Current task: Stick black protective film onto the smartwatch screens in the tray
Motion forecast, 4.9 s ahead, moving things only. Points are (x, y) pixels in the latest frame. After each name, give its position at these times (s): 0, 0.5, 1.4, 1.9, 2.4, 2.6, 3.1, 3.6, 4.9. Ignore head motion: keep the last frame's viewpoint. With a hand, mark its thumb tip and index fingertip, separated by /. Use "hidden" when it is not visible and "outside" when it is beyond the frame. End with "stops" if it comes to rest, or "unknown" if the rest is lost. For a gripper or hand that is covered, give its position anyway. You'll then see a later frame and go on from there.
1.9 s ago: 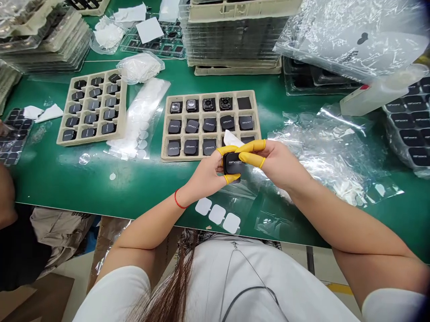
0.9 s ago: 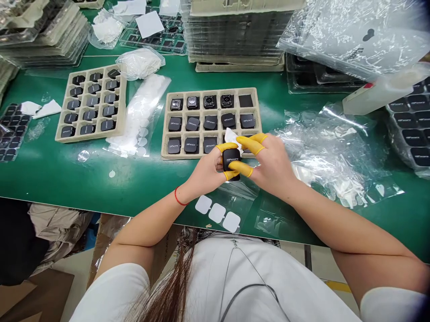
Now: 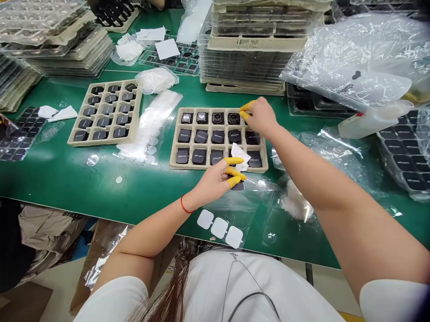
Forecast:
black smartwatch body: (234, 118) (230, 156) (242, 176) (240, 174) (238, 173) (239, 171) (226, 157) (224, 158) (240, 172)
white wiping cloth: (240, 157) (240, 157) (240, 157) (249, 149) (234, 183) (246, 149) (251, 148) stops
clear film backing sheet: (252, 186) (248, 181) (259, 199) (256, 191) (249, 203) (248, 194) (237, 179) (238, 175) (246, 199)
black protective film with logo: (246, 144) (251, 119) stops
black protective film with logo: (238, 185) (234, 176) (246, 193) hidden hidden hidden (236, 175) (240, 172) (240, 171)
left hand: (239, 180)/(242, 164) (240, 163)/(232, 151) (251, 184)/(247, 171) (248, 187)/(241, 166) (245, 192)/(244, 170) (247, 183)/(240, 162) (238, 161)/(229, 151) (238, 166)/(227, 153) (249, 187)/(244, 165)
right hand: (242, 116)/(241, 113) (237, 159)/(229, 156) (281, 158)/(276, 154) (243, 157)/(238, 156) (235, 178)/(230, 178) (247, 157)/(246, 144) (239, 173)/(235, 171) (248, 173)/(246, 172) (237, 175)/(238, 159)

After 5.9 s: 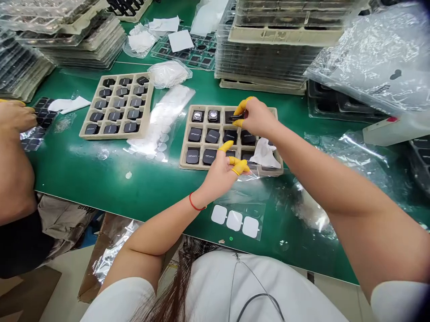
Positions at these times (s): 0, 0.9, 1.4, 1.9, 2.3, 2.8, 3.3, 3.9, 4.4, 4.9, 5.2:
black smartwatch body: (241, 115) (250, 117) stops
black smartwatch body: (229, 117) (243, 176) (241, 169) (239, 161) (220, 147) (232, 159) (235, 158) (249, 178) (250, 179) (250, 176) (255, 179)
white wiping cloth: (265, 154) (265, 154) (252, 173) (260, 152) (255, 152) stops
clear film backing sheet: (239, 207) (239, 207) (239, 207) (239, 207) (250, 193) (263, 177) (258, 176) (264, 205) (264, 206) (265, 207) (265, 212)
clear film backing sheet: (252, 177) (280, 193) hidden hidden hidden hidden hidden hidden hidden hidden hidden
black protective film with logo: (241, 114) (250, 117) stops
black protective film with logo: hidden hidden hidden hidden hidden (253, 167) (261, 175) (257, 179) (257, 179) (254, 176) (257, 179)
black protective film with logo: hidden hidden hidden hidden hidden (293, 169) (289, 190) (285, 213) (284, 214) (285, 214) (285, 220)
left hand: (247, 161)/(236, 143) (267, 191)/(258, 169) (268, 193)/(259, 165) (268, 179)/(253, 155) (246, 154)/(233, 140) (260, 176)/(249, 148) (261, 170)/(255, 156) (263, 194)/(264, 168) (264, 194)/(265, 168) (266, 192)/(263, 167) (268, 196)/(266, 171)
right hand: (237, 124)/(234, 118) (300, 160)/(296, 156) (258, 173)/(253, 175) (258, 168)/(257, 150) unknown

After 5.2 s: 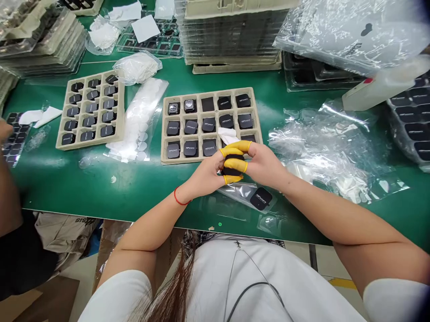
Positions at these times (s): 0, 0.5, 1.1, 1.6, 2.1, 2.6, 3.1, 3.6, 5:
black smartwatch body: (233, 165) (209, 98) (207, 101) (206, 104) stops
black smartwatch body: (190, 106) (190, 106) (189, 101) (234, 165) (230, 167) (229, 159) (224, 153) (222, 153) (234, 169)
white wiping cloth: (228, 136) (228, 136) (228, 136) (228, 136) (228, 136) (224, 170) (231, 135) stops
clear film backing sheet: (247, 195) (246, 159) (240, 160) (248, 178) (256, 180) (255, 174) (254, 167) (244, 158) (249, 186)
black protective film with logo: (233, 164) (209, 98) (207, 101) (206, 104) stops
black protective film with logo: (261, 199) (255, 158) (253, 162) (261, 173) (268, 184) (268, 176) (267, 166) (261, 154) (237, 168)
left hand: (243, 179)/(240, 155) (229, 156)/(223, 142) (222, 143)/(214, 137) (250, 178)/(235, 140) (242, 181)/(237, 159) (240, 178)/(237, 155) (240, 165)/(228, 141) (221, 154)/(228, 151) (241, 180)/(242, 156)
right hand: (224, 162)/(219, 156) (214, 88)/(211, 89) (190, 106)/(192, 103) (235, 163)/(229, 156) (270, 124)/(268, 125) (234, 166)/(230, 169) (247, 146)/(241, 138) (272, 147)/(263, 151) (240, 159)/(234, 161)

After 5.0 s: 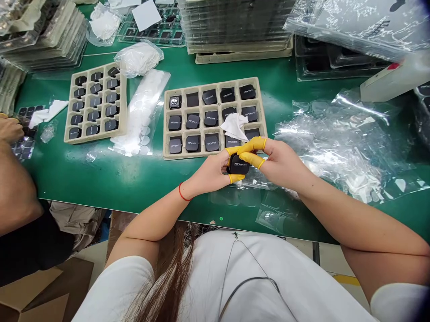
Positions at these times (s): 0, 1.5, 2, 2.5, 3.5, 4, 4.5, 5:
black smartwatch body: (237, 165) (202, 93) (194, 98) (188, 101) stops
black smartwatch body: (175, 101) (175, 101) (175, 104) (191, 100) (232, 158) (232, 160) (232, 161) (208, 149)
white wiping cloth: (235, 126) (235, 126) (235, 126) (235, 126) (235, 126) (223, 161) (228, 143) (249, 124)
clear film backing sheet: (252, 182) (243, 176) (238, 180) (237, 169) (250, 179) (243, 192) (247, 190) (230, 159)
black protective film with logo: (240, 164) (201, 92) (194, 97) (188, 101) stops
left hand: (244, 176)/(245, 151) (233, 159)/(234, 145) (232, 157)/(232, 151) (227, 142)/(223, 132) (242, 170)/(238, 147) (243, 172)/(240, 151) (244, 170)/(240, 147) (225, 158)/(201, 122)
right hand: (243, 154)/(237, 156) (207, 84)/(210, 78) (172, 103)/(181, 97) (193, 110)/(182, 100) (277, 115)/(276, 112) (230, 162)/(228, 162) (237, 146)/(229, 148) (217, 175)/(210, 161)

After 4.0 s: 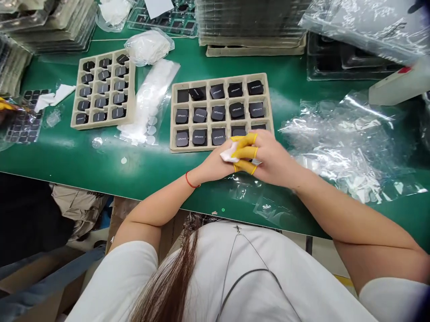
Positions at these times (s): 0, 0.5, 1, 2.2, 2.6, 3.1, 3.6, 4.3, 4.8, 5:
black smartwatch body: (239, 152) (240, 153) (218, 139) (230, 143) (237, 147) stops
white wiping cloth: (230, 153) (236, 135) (258, 117) stops
clear film backing sheet: (247, 185) (251, 183) (239, 150) (271, 204) stops
black protective film with logo: hidden hidden (231, 131) (260, 127) (239, 147) stops
left hand: (249, 165)/(247, 145) (251, 162)/(247, 141) (235, 148)/(212, 113) (234, 133)/(233, 126) (249, 162)/(243, 135) (248, 164)/(245, 138) stops
right hand: (238, 154)/(234, 155) (245, 139)/(237, 141) (226, 164)/(218, 152) (267, 123)/(271, 121) (247, 145)/(246, 143) (243, 147)/(244, 145) stops

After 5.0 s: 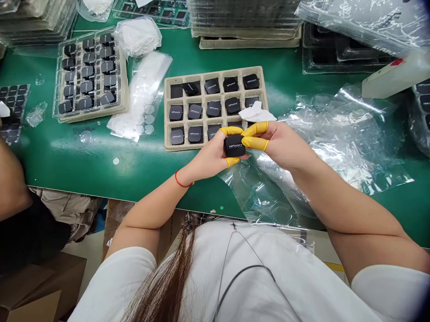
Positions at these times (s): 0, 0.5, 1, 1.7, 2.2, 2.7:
black smartwatch body: (233, 146) (233, 146) (237, 148) (176, 79) (165, 93) (165, 93)
clear film backing sheet: (269, 201) (269, 201) (269, 201) (129, 182) (73, 238) (125, 242)
black protective film with logo: (235, 145) (234, 145) (237, 148) (176, 77) (165, 93) (165, 93)
left hand: (245, 160)/(242, 135) (244, 159)/(242, 134) (244, 166)/(246, 143) (118, 176)/(96, 155) (70, 264)/(57, 252) (103, 191)/(95, 180)
right hand: (238, 143)/(241, 141) (239, 142)/(238, 142) (229, 155)/(227, 138) (178, 70)/(176, 68) (195, 90)/(194, 86) (194, 89)/(195, 84)

